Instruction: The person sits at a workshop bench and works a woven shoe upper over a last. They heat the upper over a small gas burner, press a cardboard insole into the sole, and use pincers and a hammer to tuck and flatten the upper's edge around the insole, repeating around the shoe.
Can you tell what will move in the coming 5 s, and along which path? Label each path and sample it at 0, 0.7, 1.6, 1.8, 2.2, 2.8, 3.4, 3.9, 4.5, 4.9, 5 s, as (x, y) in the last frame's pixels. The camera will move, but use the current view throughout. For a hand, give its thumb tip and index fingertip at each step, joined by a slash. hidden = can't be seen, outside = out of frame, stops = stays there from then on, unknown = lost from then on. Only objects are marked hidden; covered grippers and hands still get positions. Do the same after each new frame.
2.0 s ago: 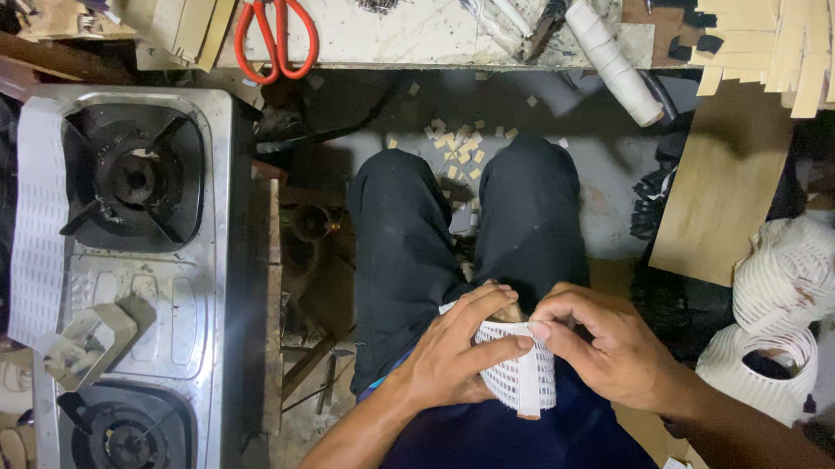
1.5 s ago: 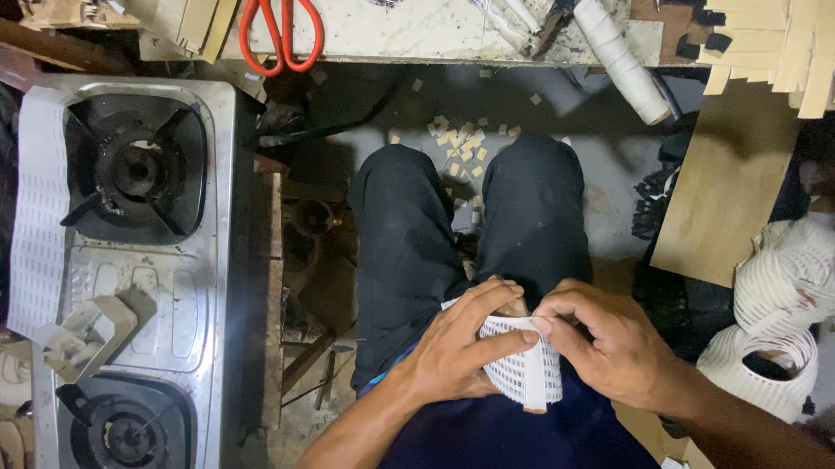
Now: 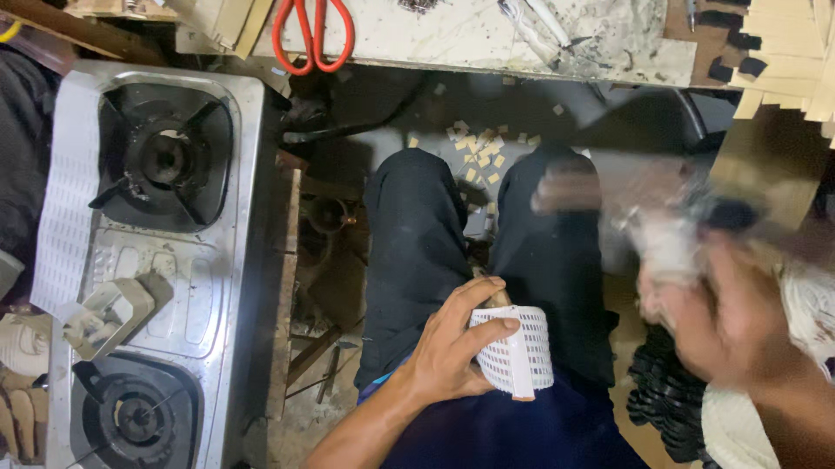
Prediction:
white woven shoe upper on wooden last: (510, 345) (517, 349) (519, 348) (515, 347) (516, 344) (514, 341) (493, 237) (506, 246) (485, 239) (473, 227) (474, 227)
hammer with white wrapped handle: (669, 234) (619, 353) (665, 401) (654, 327) (711, 337) (659, 293) (664, 34) (668, 59) stops
left hand: (532, 390)/(513, 323) (536, 395)/(522, 326) (537, 393)/(521, 322) (533, 391)/(521, 323) (531, 380)/(521, 322) (531, 384)/(515, 316) (544, 257)/(606, 234) (504, 306)/(501, 253) (404, 240)/(394, 215) (392, 225)/(377, 208) (390, 223)/(381, 210)
right hand: (667, 294)/(670, 250) (637, 414)/(637, 368) (657, 386)/(655, 345) (669, 383)/(672, 346) (697, 372)/(688, 320) (672, 344)/(675, 286) (660, 80)/(672, 32) (581, 299)/(596, 250) (559, 288)/(567, 261) (552, 266)/(555, 233) (552, 264)/(558, 234)

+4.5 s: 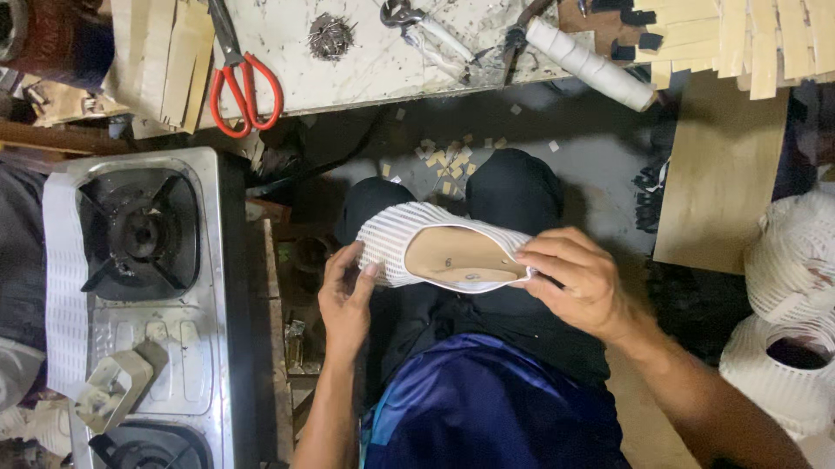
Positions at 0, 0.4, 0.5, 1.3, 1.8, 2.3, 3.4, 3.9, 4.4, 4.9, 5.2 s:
white woven shoe upper on wooden last: (445, 251) (434, 241) (435, 241) (440, 240) (439, 246) (437, 241) (436, 262) (473, 230) (484, 238) (446, 300) (446, 297)
left hand: (372, 267)/(360, 245) (361, 254)/(347, 240) (359, 252)/(351, 241) (361, 249)/(351, 240) (375, 266)/(365, 250) (364, 248)/(362, 252) (335, 268)/(346, 267) (376, 253)/(381, 259) (410, 276)/(421, 275) (420, 284)/(415, 227) (425, 273)/(430, 237)
right hand: (521, 286)/(520, 259) (512, 265)/(506, 233) (512, 263)/(511, 233) (517, 255)/(515, 226) (518, 258)/(516, 227) (516, 257)/(516, 228) (532, 275)/(519, 242) (570, 205)/(568, 178) (453, 284)/(453, 266) (450, 277)/(448, 242) (446, 273)/(446, 244)

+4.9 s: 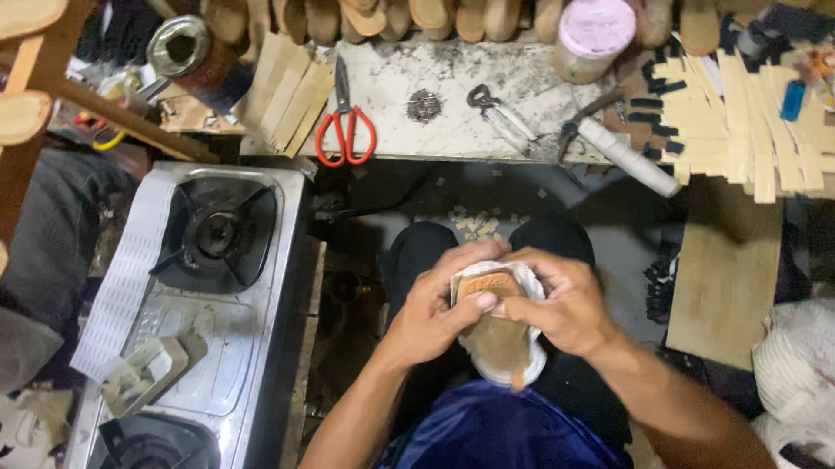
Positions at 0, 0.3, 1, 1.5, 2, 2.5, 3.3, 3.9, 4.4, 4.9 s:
white woven shoe upper on wooden last: (500, 322) (485, 333) (485, 320) (490, 323) (508, 339) (511, 345) (510, 366) (499, 342) (498, 335) (487, 320)
metal pincers with white handles: (502, 117) (502, 117) (503, 108) (560, 286) (568, 320) (563, 334) (538, 341) (609, 384) (542, 358) (582, 417)
left hand: (485, 299)/(485, 252) (473, 303)/(480, 273) (474, 281)/(474, 257) (487, 290)/(489, 263) (512, 306)/(514, 274) (515, 320)/(524, 281) (497, 329)/(507, 304) (489, 316)/(494, 280) (487, 313)/(490, 270) (446, 276)/(444, 238)
right hand: (502, 304)/(503, 275) (485, 312)/(486, 287) (500, 122)/(508, 100) (551, 307)/(536, 300) (555, 327)/(557, 335) (545, 343)/(557, 359) (537, 360)/(541, 362) (554, 359)/(557, 344) (541, 368)/(558, 365) (570, 374)/(566, 356)

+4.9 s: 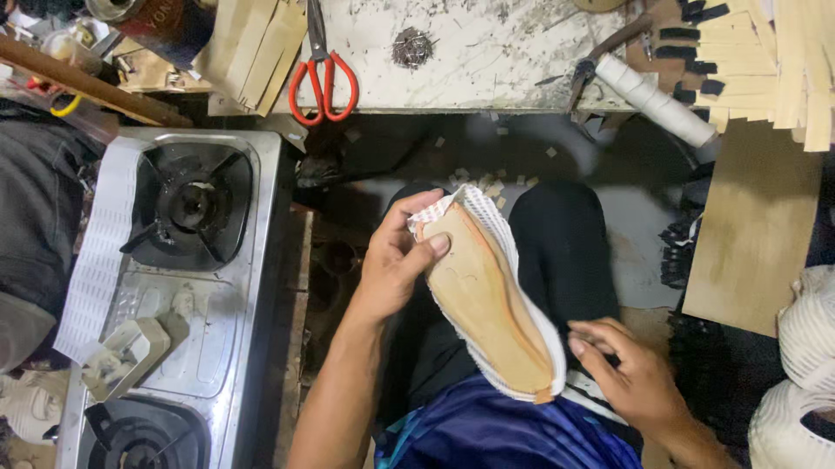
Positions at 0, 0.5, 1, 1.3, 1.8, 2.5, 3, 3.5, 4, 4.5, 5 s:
white woven shoe upper on wooden last: (488, 294) (492, 314) (478, 303) (482, 301) (497, 311) (498, 314) (493, 312) (497, 314) (507, 323) (497, 322) (493, 318)
hammer with white wrapped handle: (635, 89) (635, 89) (635, 89) (635, 89) (635, 89) (635, 89) (635, 89) (698, 203) (606, 336) (590, 332) (617, 177)
left hand: (442, 247)/(438, 204) (481, 260)/(483, 239) (462, 247)/(465, 231) (465, 248)/(470, 230) (483, 261)/(490, 235) (491, 268)/(494, 248) (486, 261)/(486, 257) (488, 257)/(487, 256) (500, 264)/(499, 261) (493, 273)/(483, 244) (481, 275)/(474, 241)
right hand: (579, 348)/(575, 329) (549, 155)/(551, 139) (444, 62)/(438, 53) (472, 71)/(470, 61) (517, 261)/(514, 254) (515, 259)/(517, 251) (585, 153)/(596, 131) (651, 236)/(675, 188) (586, 352)/(591, 326) (570, 344)/(584, 319) (604, 202)/(619, 162)

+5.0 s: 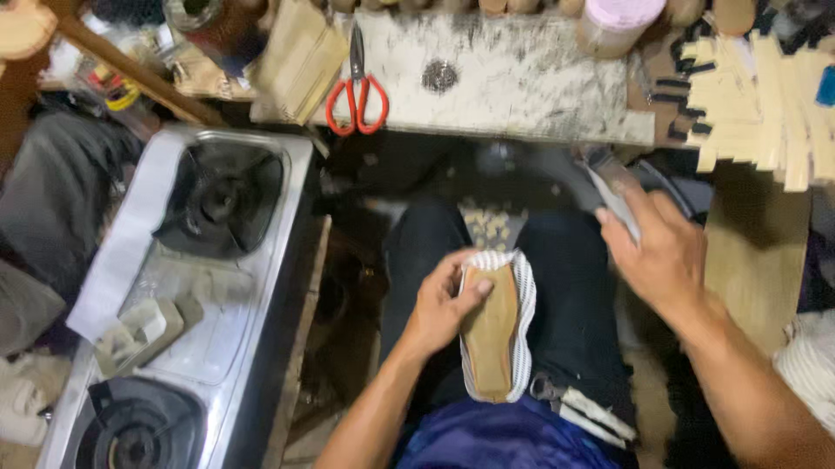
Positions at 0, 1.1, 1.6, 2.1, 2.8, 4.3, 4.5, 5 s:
white woven shoe upper on wooden last: (496, 326) (475, 306) (497, 348) (499, 359) (510, 339) (502, 261) stops
hammer with white wrapped handle: (617, 195) (619, 143) stops
metal pincers with white handles: (583, 410) (583, 410) (583, 410) (583, 410) (583, 410) (590, 329) (572, 292) (586, 270)
left hand: (487, 283)/(482, 252) (448, 282)/(450, 260) (466, 321)/(469, 299) (461, 310)/(464, 309) (471, 292)/(473, 298) (535, 291)/(527, 259) (536, 288)/(529, 260) (538, 277)/(531, 259)
right hand: (605, 221)/(620, 185) (516, 396)/(523, 351) (533, 331)/(529, 306) (555, 332)/(551, 326) (559, 307)/(554, 303) (589, 358)/(590, 329) (577, 310)/(565, 293) (581, 271)/(576, 276)

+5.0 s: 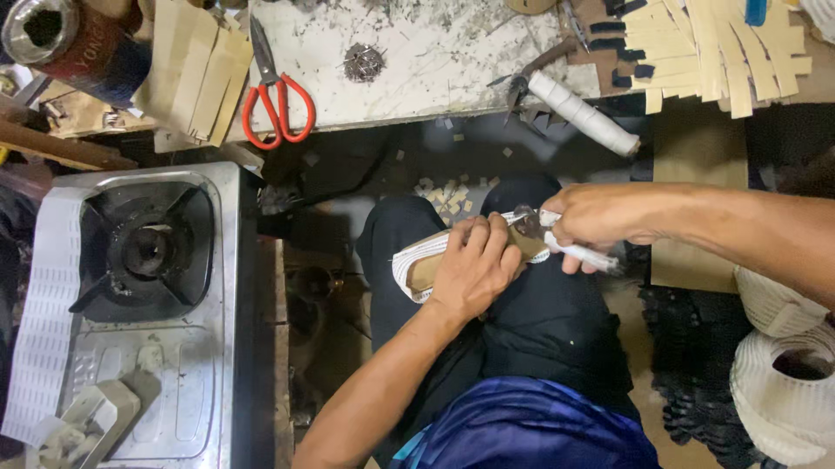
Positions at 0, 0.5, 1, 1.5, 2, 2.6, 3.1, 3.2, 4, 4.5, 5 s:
white woven shoe upper on wooden last: (470, 255) (479, 244) (480, 249) (468, 250) (482, 246) (476, 246) (477, 246) (476, 244) (518, 214) (462, 231) (477, 228)
metal pincers with white handles: (558, 240) (549, 238) (571, 254) (557, 235) (563, 245) (557, 255) (601, 251) (548, 250) (586, 278) (474, 314) (476, 317)
left hand: (513, 259)/(503, 242) (517, 248)/(511, 231) (515, 259)/(518, 237) (505, 256)/(507, 236) (513, 260)/(516, 245) (512, 263)/(510, 243) (514, 263)/(508, 243) (514, 262)/(508, 244) (527, 210)/(511, 183) (409, 283)/(396, 254) (429, 302)/(427, 277)
right hand: (553, 241)/(549, 247) (544, 252)/(549, 249) (564, 258)/(560, 259) (549, 249)/(554, 262) (566, 273)/(571, 259) (554, 253)/(557, 257) (560, 240)/(550, 250) (543, 255)/(542, 269) (570, 274)/(557, 285) (470, 314)/(459, 315) (474, 327)/(458, 303)

